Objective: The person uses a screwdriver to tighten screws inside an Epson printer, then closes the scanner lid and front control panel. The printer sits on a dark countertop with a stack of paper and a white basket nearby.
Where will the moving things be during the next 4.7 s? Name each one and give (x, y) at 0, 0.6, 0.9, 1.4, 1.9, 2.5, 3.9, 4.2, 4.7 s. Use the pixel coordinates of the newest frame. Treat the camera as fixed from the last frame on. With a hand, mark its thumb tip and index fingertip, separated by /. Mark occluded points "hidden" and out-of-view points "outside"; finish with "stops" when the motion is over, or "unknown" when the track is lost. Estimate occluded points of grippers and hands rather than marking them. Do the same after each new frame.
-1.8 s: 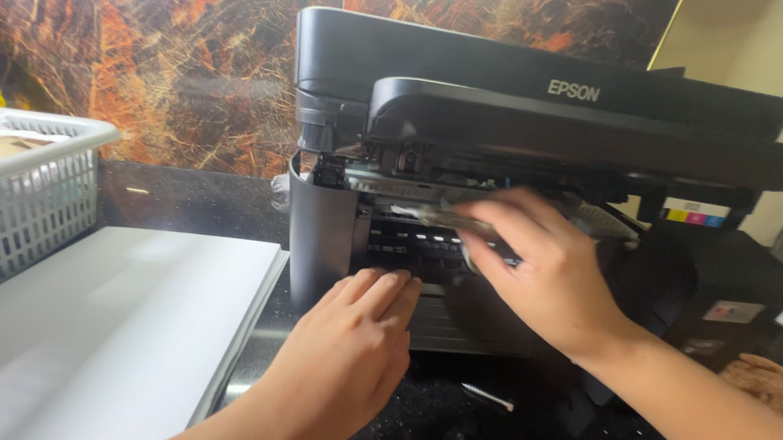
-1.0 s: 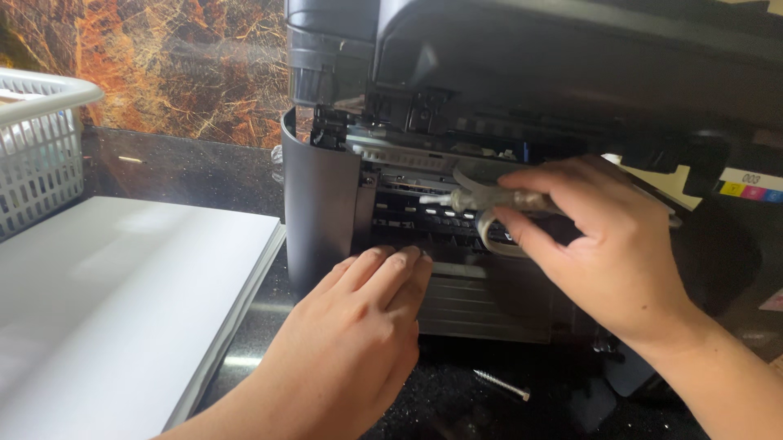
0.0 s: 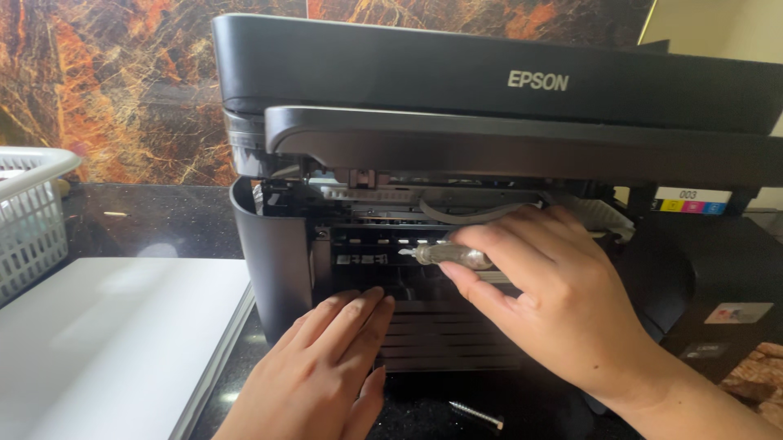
small clear-handled screwdriver: (449, 254) (451, 256) (455, 255) (459, 246) (453, 240) (453, 238) (474, 243) (462, 237) (464, 240)
right hand: (448, 275)/(464, 245) (452, 275)/(468, 243) (455, 272)/(473, 240) (461, 267)/(473, 233) (469, 262)/(465, 230) (473, 258)/(470, 223) (477, 264)/(488, 239) (475, 259)/(477, 231) (470, 262)/(471, 235)

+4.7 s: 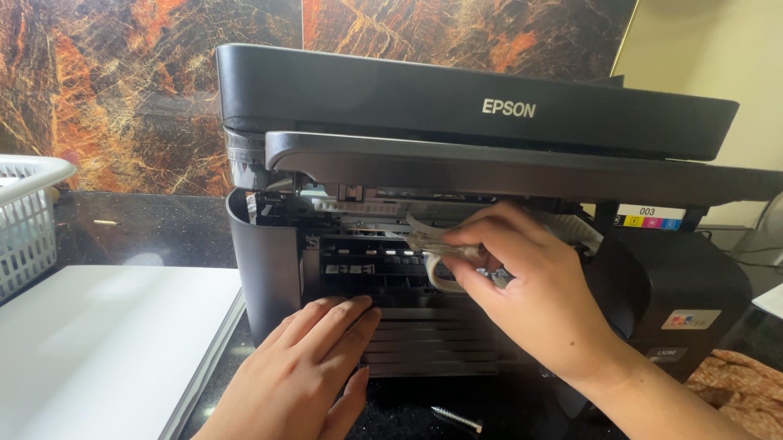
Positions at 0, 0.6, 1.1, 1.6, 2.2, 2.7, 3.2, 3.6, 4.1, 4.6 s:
small clear-handled screwdriver: (443, 248) (443, 243) (434, 255) (436, 254) (441, 250) (441, 261) (441, 260) (425, 247) (429, 254) (420, 251)
right hand: (449, 268)/(449, 243) (456, 260)/(455, 230) (442, 275)/(442, 254) (443, 273)/(443, 247) (448, 264)/(451, 236) (435, 277)/(440, 252) (440, 274)/(443, 246) (441, 265)/(437, 235) (437, 274)/(437, 241) (437, 271)/(433, 238)

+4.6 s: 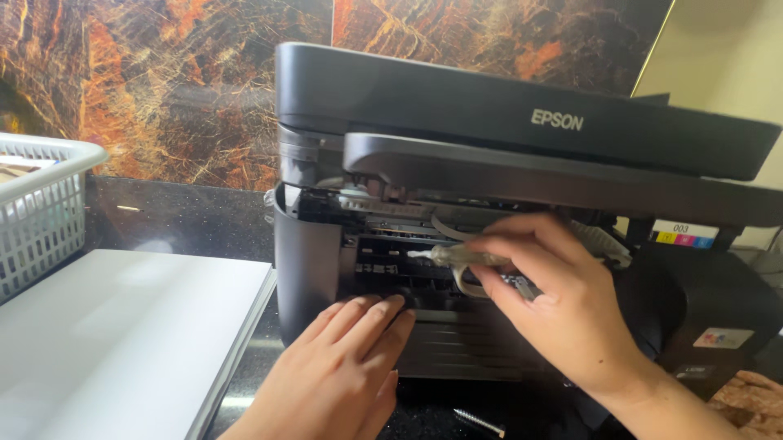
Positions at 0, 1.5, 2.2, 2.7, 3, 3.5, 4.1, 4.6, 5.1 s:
small clear-handled screwdriver: (460, 257) (439, 267) (429, 269) (430, 271) (434, 271) stops
left hand: (388, 386)/(406, 320) (390, 380)/(404, 341) (391, 384)/(404, 341) (395, 401)/(406, 342) stops
right hand: (475, 277)/(474, 245) (462, 289)/(452, 262) (451, 293)/(437, 267) (454, 296)/(438, 270) (457, 295)/(442, 272) (457, 297)/(443, 272) (462, 302)/(440, 274) stops

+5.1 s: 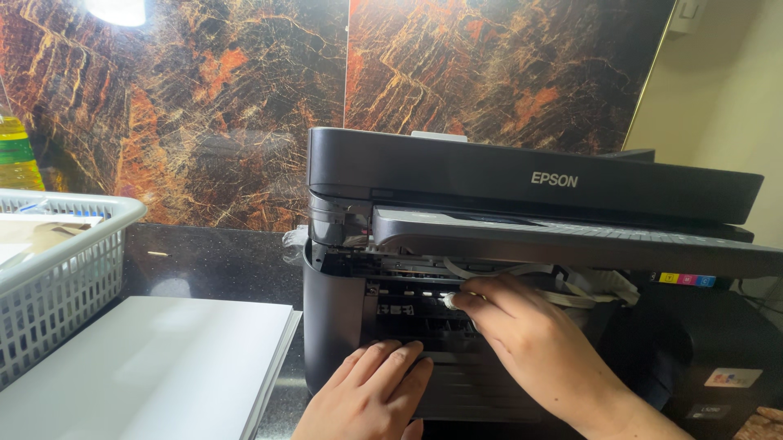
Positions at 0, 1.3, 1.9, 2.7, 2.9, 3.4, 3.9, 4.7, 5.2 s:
small clear-handled screwdriver: (450, 299) (457, 308) (452, 302) (449, 306) (452, 304) (455, 311) (470, 312) (474, 311) (476, 316)
right hand: (477, 324)/(458, 300) (478, 328)/(472, 303) (470, 323)/(460, 298) (471, 331)/(461, 303) (474, 331)/(463, 302) (471, 334)/(467, 306) (483, 331)/(477, 293) (484, 330)/(483, 292) (477, 330)/(486, 296)

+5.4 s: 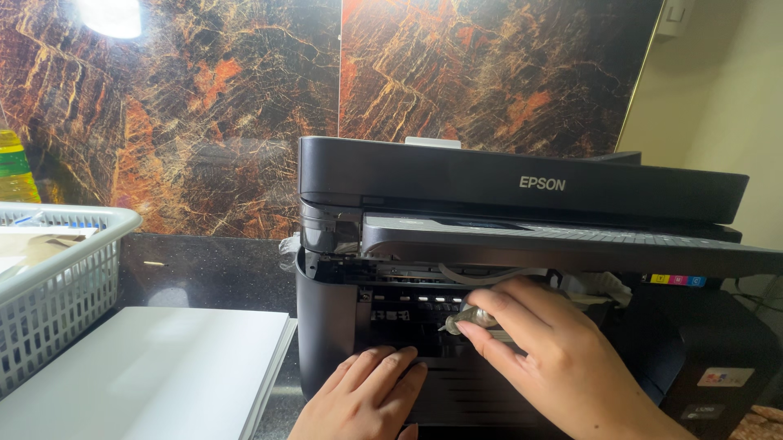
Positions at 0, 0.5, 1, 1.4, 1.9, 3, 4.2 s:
small clear-handled screwdriver: (469, 319) (473, 318) (471, 322) (476, 317) (484, 314) (483, 312) (468, 318)

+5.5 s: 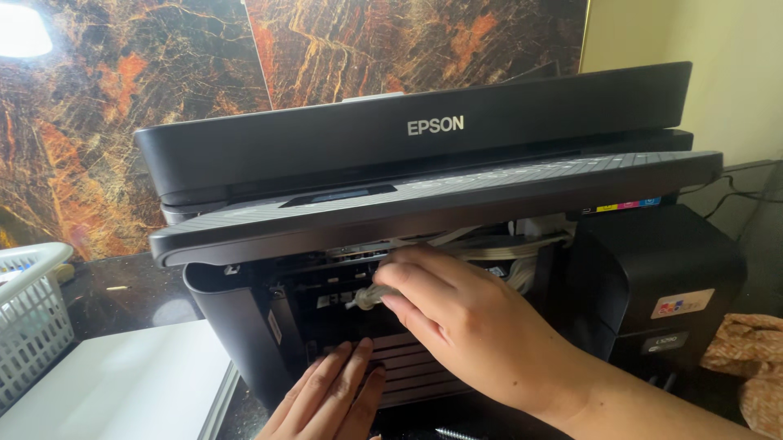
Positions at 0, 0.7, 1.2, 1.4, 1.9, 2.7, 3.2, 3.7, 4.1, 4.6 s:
small clear-handled screwdriver: (373, 296) (393, 285) (397, 281) (398, 294) (387, 286) (324, 274) (356, 258) (364, 273) stops
left hand: (380, 405)/(373, 370) (387, 425)/(373, 369) (387, 425)/(372, 363) (377, 422)/(371, 355) (364, 411)/(357, 344) (339, 398)/(342, 346) (342, 398)/(344, 347) (342, 401)/(344, 348) stops
right hand: (385, 307)/(384, 279) (404, 297)/(401, 268) (405, 296)/(404, 267) (400, 305)/(403, 278) (405, 306)/(401, 272) (359, 288)/(340, 267) (377, 267)/(371, 245) (375, 278)/(378, 256) (379, 274)/(386, 257) (377, 288)/(384, 264)

